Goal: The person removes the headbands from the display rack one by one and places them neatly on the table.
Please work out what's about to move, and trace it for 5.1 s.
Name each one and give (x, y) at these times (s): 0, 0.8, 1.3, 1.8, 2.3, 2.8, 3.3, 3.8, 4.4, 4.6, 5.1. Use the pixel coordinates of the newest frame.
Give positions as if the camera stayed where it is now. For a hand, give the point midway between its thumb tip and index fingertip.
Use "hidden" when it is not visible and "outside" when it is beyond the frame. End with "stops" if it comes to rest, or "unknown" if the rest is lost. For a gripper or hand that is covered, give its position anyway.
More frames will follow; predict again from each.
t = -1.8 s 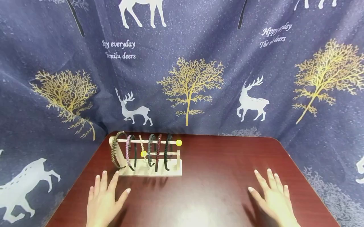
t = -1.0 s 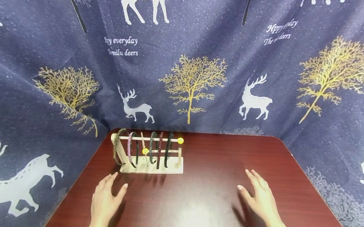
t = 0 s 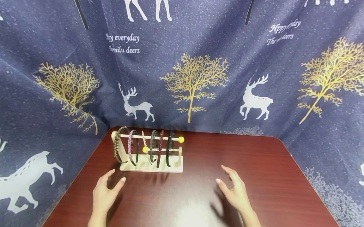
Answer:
black headband: (169, 146) (169, 146) (169, 146) (169, 146) (169, 146) (169, 146) (169, 146) (169, 146) (171, 145) (173, 143) (178, 138)
left hand: (117, 175) (118, 171) (119, 168) (122, 166) (125, 163) (128, 165) (126, 165) stops
right hand: (219, 174) (203, 171) (194, 169) (185, 165) (176, 163) (170, 160) (166, 161) (167, 163) (168, 162) (170, 159) (174, 155)

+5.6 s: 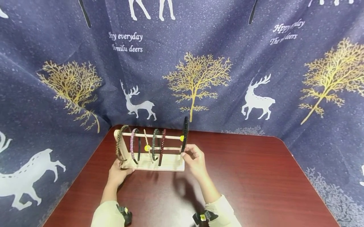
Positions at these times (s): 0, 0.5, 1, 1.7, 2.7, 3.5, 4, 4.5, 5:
black headband: (185, 134) (193, 133) (200, 134) (203, 136) (206, 138) (201, 141) stops
right hand: (182, 152) (190, 151) (196, 150) (201, 150) (200, 149) (197, 151) stops

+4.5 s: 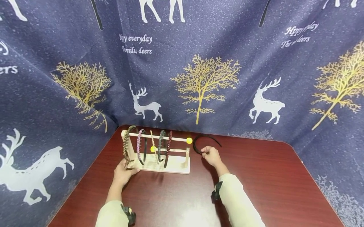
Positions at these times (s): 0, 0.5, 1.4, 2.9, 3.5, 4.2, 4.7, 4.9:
dark red headband: (168, 148) (168, 148) (168, 148) (168, 148) (168, 148) (169, 147) (176, 143) (178, 141)
right hand: (201, 154) (202, 152) (202, 154) (182, 164) (167, 163) (165, 164) (168, 158) (172, 157)

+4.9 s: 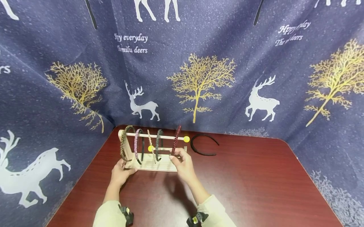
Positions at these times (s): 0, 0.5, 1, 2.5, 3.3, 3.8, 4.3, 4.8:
dark red headband: (176, 140) (185, 137) (190, 138) (222, 144) (238, 146) (239, 143) (238, 141) (235, 145)
right hand: (170, 156) (180, 155) (186, 155) (218, 159) (234, 160) (237, 155) (235, 152) (230, 154)

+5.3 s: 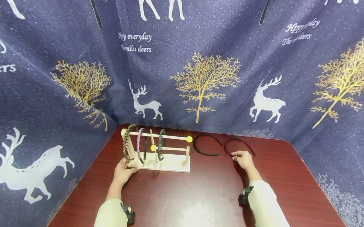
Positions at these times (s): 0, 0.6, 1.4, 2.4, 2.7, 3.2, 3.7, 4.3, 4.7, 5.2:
right hand: (232, 157) (232, 157) (233, 155) (220, 160) (213, 162) (203, 165) (193, 165) (180, 165) (173, 164) (166, 161)

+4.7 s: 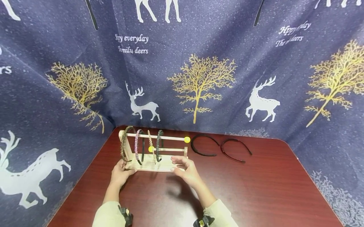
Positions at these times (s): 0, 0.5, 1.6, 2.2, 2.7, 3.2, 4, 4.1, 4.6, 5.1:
gray-green beaded headband: (159, 145) (159, 145) (159, 146) (163, 142) (175, 140) (189, 139) (204, 140) (206, 140) (217, 139) (228, 143)
right hand: (171, 165) (165, 161) (157, 160) (160, 157) (173, 156) (186, 154) (200, 154) (202, 154) (214, 153) (225, 156)

